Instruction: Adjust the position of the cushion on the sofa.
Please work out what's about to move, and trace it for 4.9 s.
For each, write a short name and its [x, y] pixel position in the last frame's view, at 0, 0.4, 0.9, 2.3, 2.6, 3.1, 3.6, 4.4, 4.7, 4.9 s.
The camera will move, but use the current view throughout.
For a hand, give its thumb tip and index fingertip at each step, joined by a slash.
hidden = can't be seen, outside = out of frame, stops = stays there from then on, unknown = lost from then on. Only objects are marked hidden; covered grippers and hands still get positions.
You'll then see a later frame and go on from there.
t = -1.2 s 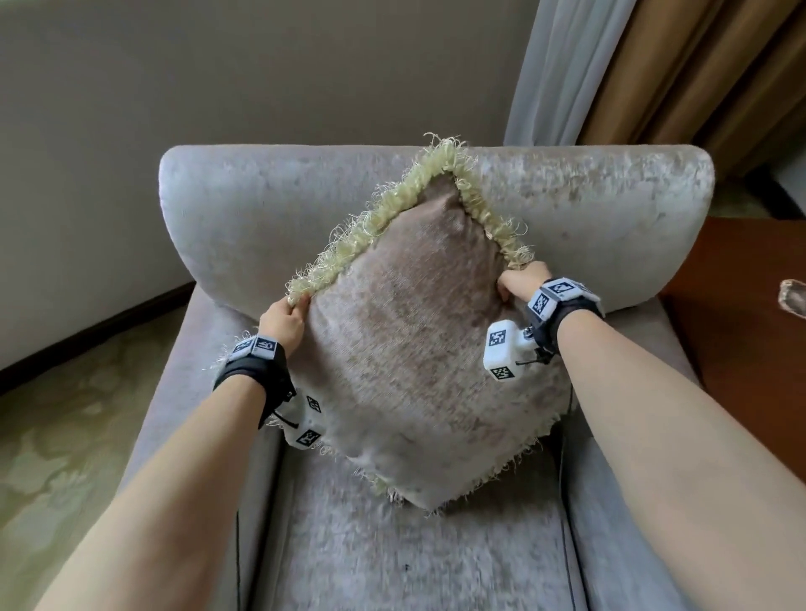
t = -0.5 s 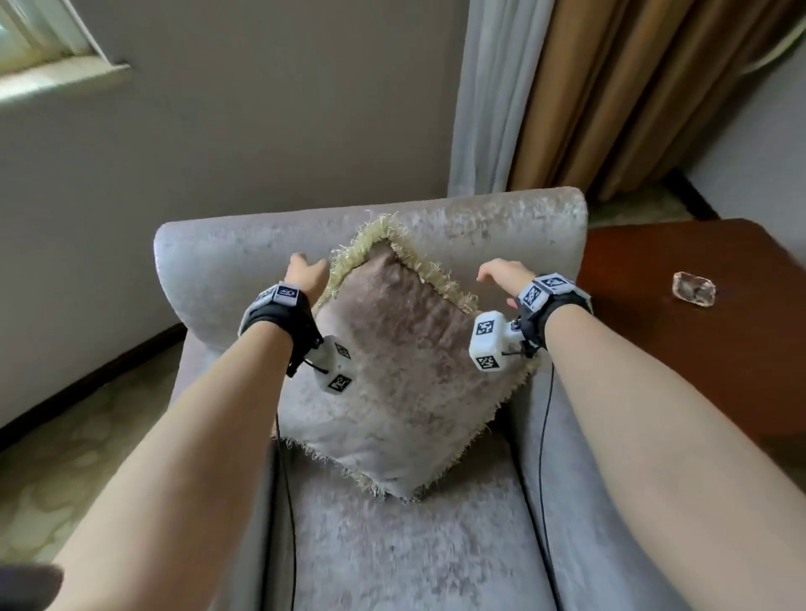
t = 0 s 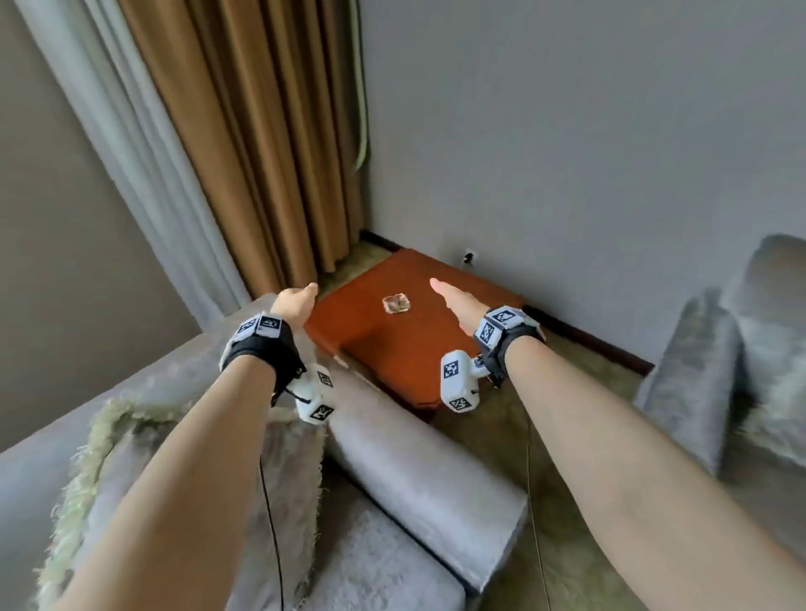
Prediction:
beige velvet fringed cushion: [788, 413] [788, 413] [788, 413] outside outside outside outside outside stops
left hand: [315, 286]/[309, 302] [684, 247]/[656, 260] outside outside outside outside outside outside outside outside
right hand: [428, 279]/[447, 296] outside outside outside outside outside outside outside outside outside

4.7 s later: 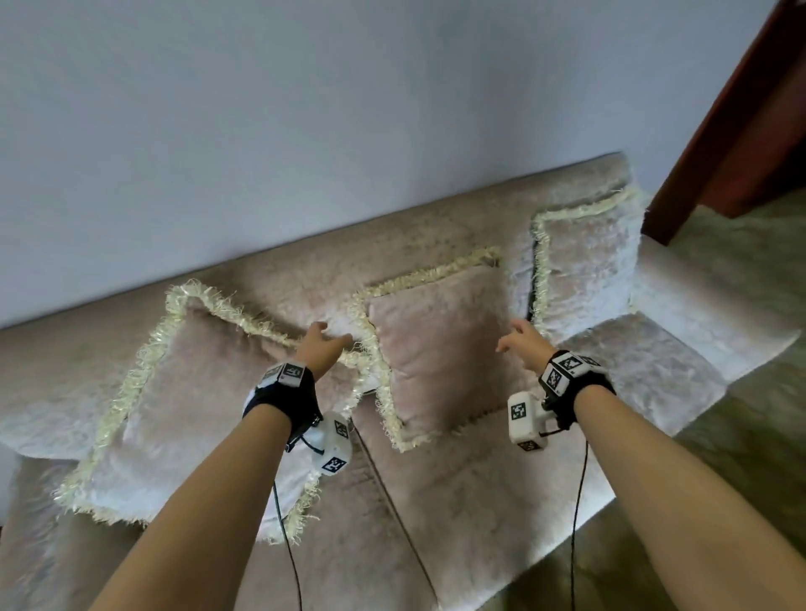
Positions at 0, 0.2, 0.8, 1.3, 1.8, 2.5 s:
beige velvet fringed cushion: [441, 349] [441, 349] [441, 349] [452, 341] [450, 303] [438, 318]
left hand: [353, 335]/[326, 326] [407, 313]/[380, 305] [443, 295]/[422, 289] [426, 287]/[405, 288] [403, 277]/[391, 281] [383, 322]/[368, 330]
right hand: [495, 348]/[506, 325] [540, 329]/[547, 310] [537, 304]/[544, 297] [497, 316]/[500, 329] [495, 275]/[498, 274] [462, 273]/[470, 266]

